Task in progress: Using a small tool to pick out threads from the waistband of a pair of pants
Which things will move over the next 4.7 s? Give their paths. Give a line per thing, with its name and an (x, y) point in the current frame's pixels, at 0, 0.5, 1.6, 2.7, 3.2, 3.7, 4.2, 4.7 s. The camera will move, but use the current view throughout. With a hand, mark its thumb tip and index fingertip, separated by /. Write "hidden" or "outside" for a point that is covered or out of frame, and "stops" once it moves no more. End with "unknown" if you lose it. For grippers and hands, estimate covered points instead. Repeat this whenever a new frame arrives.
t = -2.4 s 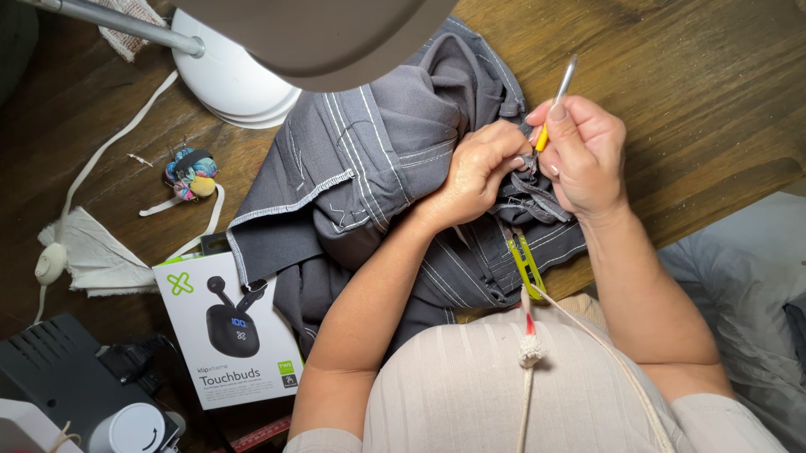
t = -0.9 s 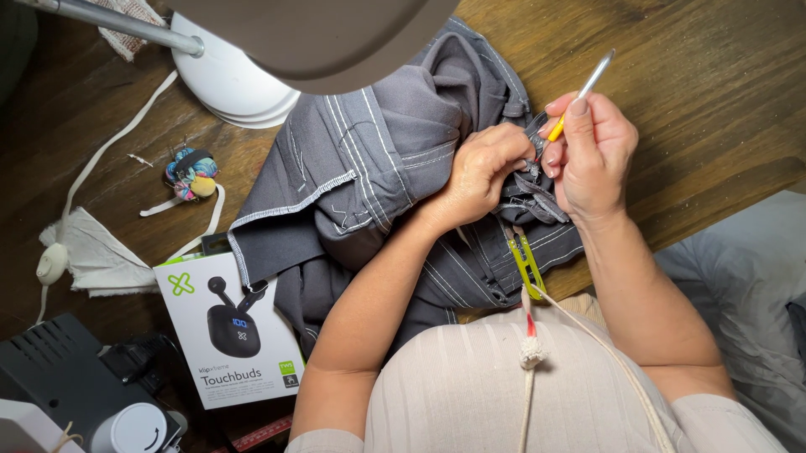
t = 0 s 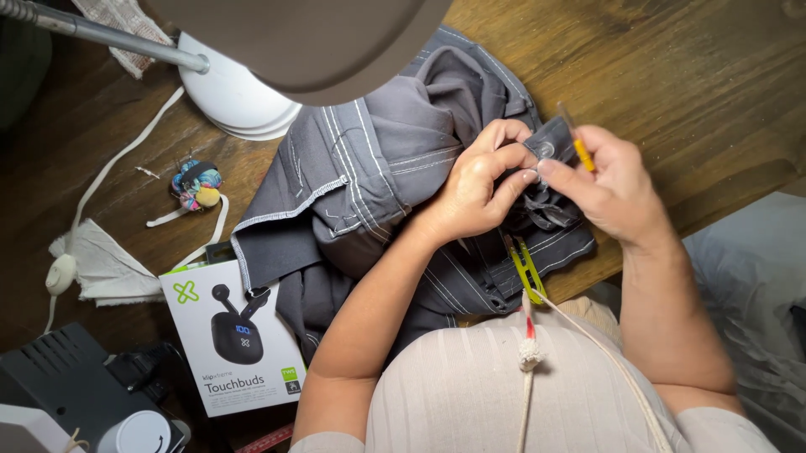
yellow seam ripper: (581, 148) (613, 154) (712, 177) (627, 213) (615, 215) (596, 194) (579, 187) (620, 177)
left hand: (532, 172)/(533, 172) (562, 183)/(552, 199) (555, 180)/(572, 179) (555, 177)/(568, 174) (554, 175)/(567, 171) (548, 164)/(554, 164) (550, 166)/(555, 172) (551, 169)/(561, 172)
right hand: (543, 168)/(545, 149) (573, 149)/(577, 145) (728, 163)/(674, 154) (600, 203)/(623, 200) (588, 204)/(623, 205) (583, 189)/(597, 185) (562, 185)/(579, 182) (563, 167)/(572, 126)

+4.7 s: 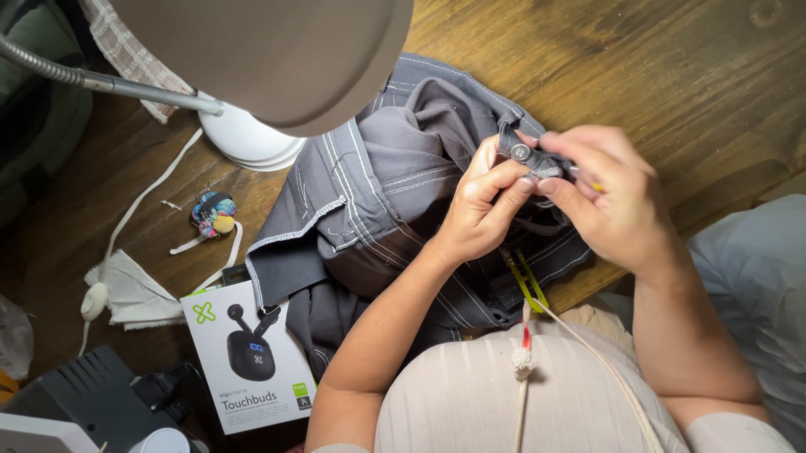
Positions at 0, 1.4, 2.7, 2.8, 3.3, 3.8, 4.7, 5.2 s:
gray pants with white stitching: (405, 214) (452, 266) (421, 252) (419, 245) (424, 225) (426, 216) stops
yellow seam ripper: (594, 185) (696, 79) (601, 156) (597, 152) (643, 141) (625, 126) (638, 180) (683, 123)
left hand: (529, 181)/(541, 184) (554, 221)/(541, 192) (567, 206)/(558, 192) (572, 208)/(568, 199) (597, 195)/(598, 193) (576, 172)/(584, 179) stops
right hand: (542, 179)/(546, 141) (640, 102)/(625, 102) (565, 182)/(562, 185) (562, 178)/(559, 178) (586, 161)/(588, 153) (577, 130)/(578, 122) (630, 171)/(631, 167) (677, 147)/(669, 132)

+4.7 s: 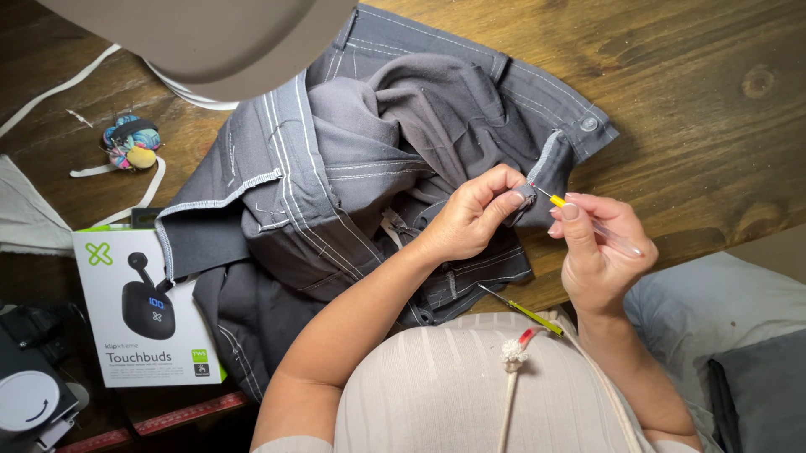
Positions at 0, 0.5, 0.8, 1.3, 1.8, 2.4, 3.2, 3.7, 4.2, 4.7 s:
yellow seam ripper: (577, 214) (632, 169) (616, 163) (674, 137) (696, 170) (581, 237) (561, 205) (577, 237) (627, 214) (579, 205)
left hand: (521, 195)/(523, 203) (522, 197)/(527, 204) (531, 210)/(537, 215) (554, 225)/(534, 224) (523, 192)/(526, 201) (522, 194)/(527, 208) (523, 196)/(532, 210) (517, 196)/(525, 210) (526, 210)/(533, 217) (538, 232)/(522, 234)
right hand: (572, 203)/(575, 198) (619, 193)/(617, 175) (556, 187)/(605, 151) (589, 159)/(648, 152) (684, 173)/(706, 137) (595, 243)/(580, 219) (573, 224)/(567, 194) (593, 244)/(579, 222) (662, 219)/(644, 218) (531, 195)/(538, 201)

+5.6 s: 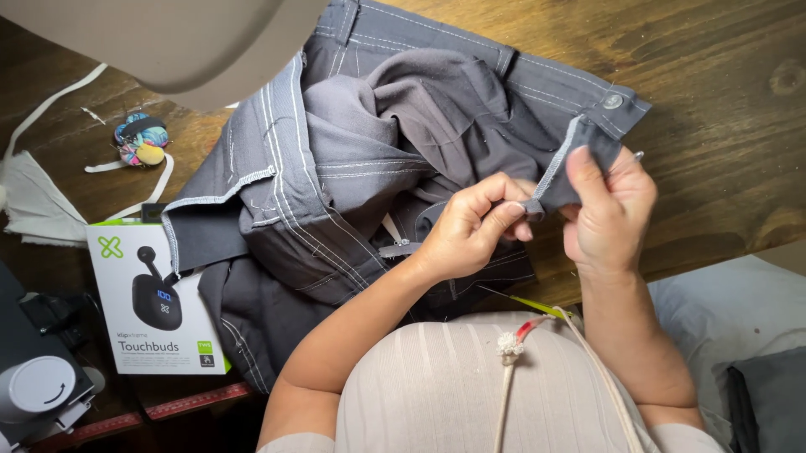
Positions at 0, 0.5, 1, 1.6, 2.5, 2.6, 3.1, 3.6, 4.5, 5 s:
yellow seam ripper: (636, 156) (590, 200) (578, 208) (568, 199) hidden hidden hidden hidden (584, 237) (563, 218)
left hand: (521, 204)/(521, 217) (512, 160)/(525, 168) (510, 159)/(524, 165) (513, 165)/(528, 171) (516, 198)/(525, 204) (519, 201)/(525, 209) (533, 215)/(528, 217) (541, 200)/(530, 205) (531, 198)/(532, 199) (536, 196)/(538, 196)
right hand: (577, 151)/(575, 147) (613, 211)/(593, 181) (580, 216)/(583, 197) (570, 217)/(573, 185) (589, 151)/(579, 154) (594, 153)/(587, 152) (559, 169)/(546, 196) (600, 135)/(590, 165) (578, 228)/(588, 232) (567, 217)/(571, 217)

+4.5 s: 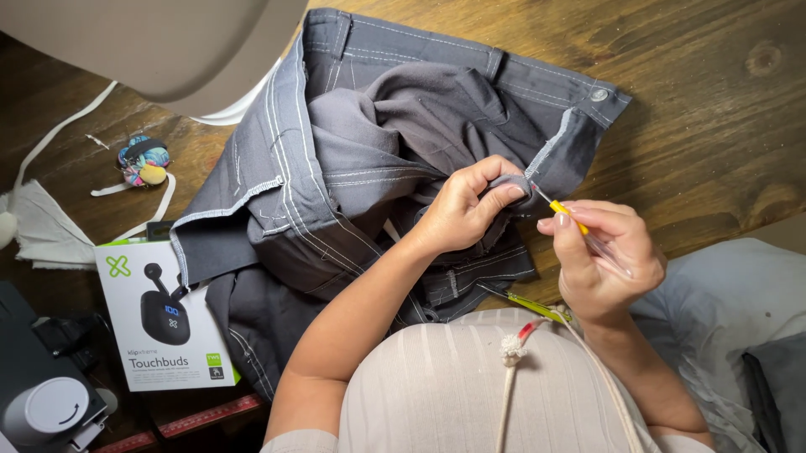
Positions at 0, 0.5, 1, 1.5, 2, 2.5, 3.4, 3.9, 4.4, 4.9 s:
yellow seam ripper: (573, 221) (552, 205) (654, 164) (629, 155) (621, 150) (643, 129) (540, 214) (541, 215) (563, 192) (626, 127)
left hand: (520, 189)/(522, 190) (524, 186)/(527, 186) (520, 187)/(524, 186) (525, 197)/(522, 200) (525, 197)/(523, 196) (515, 178)/(513, 185) (521, 175)/(524, 177) (521, 172)/(525, 174) (522, 176)/(527, 176) (515, 180)/(519, 187)
right hand: (566, 213)/(577, 216) (556, 204)/(560, 204) (652, 199)/(633, 179) (570, 163)/(631, 175) (567, 159)/(614, 175) (651, 137)/(637, 141) (547, 215)/(547, 204) (548, 223)/(544, 209) (551, 213)/(550, 196) (561, 154)/(613, 144)

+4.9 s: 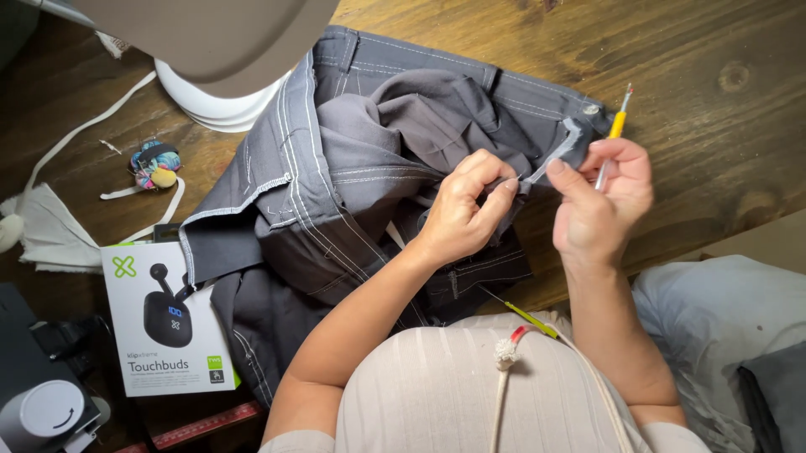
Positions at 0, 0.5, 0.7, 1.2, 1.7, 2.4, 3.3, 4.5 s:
yellow seam ripper: (615, 133) (596, 131) (605, 122) (653, 145) (539, 209) (538, 212) (538, 202) (560, 196)
right hand: (556, 159)/(603, 149) (542, 152)/(578, 144) (549, 144)/(591, 135) (646, 182)/(652, 151) (538, 223)/(542, 203) (537, 224)/(539, 206) (539, 214)/(540, 196) (555, 212)/(562, 190)

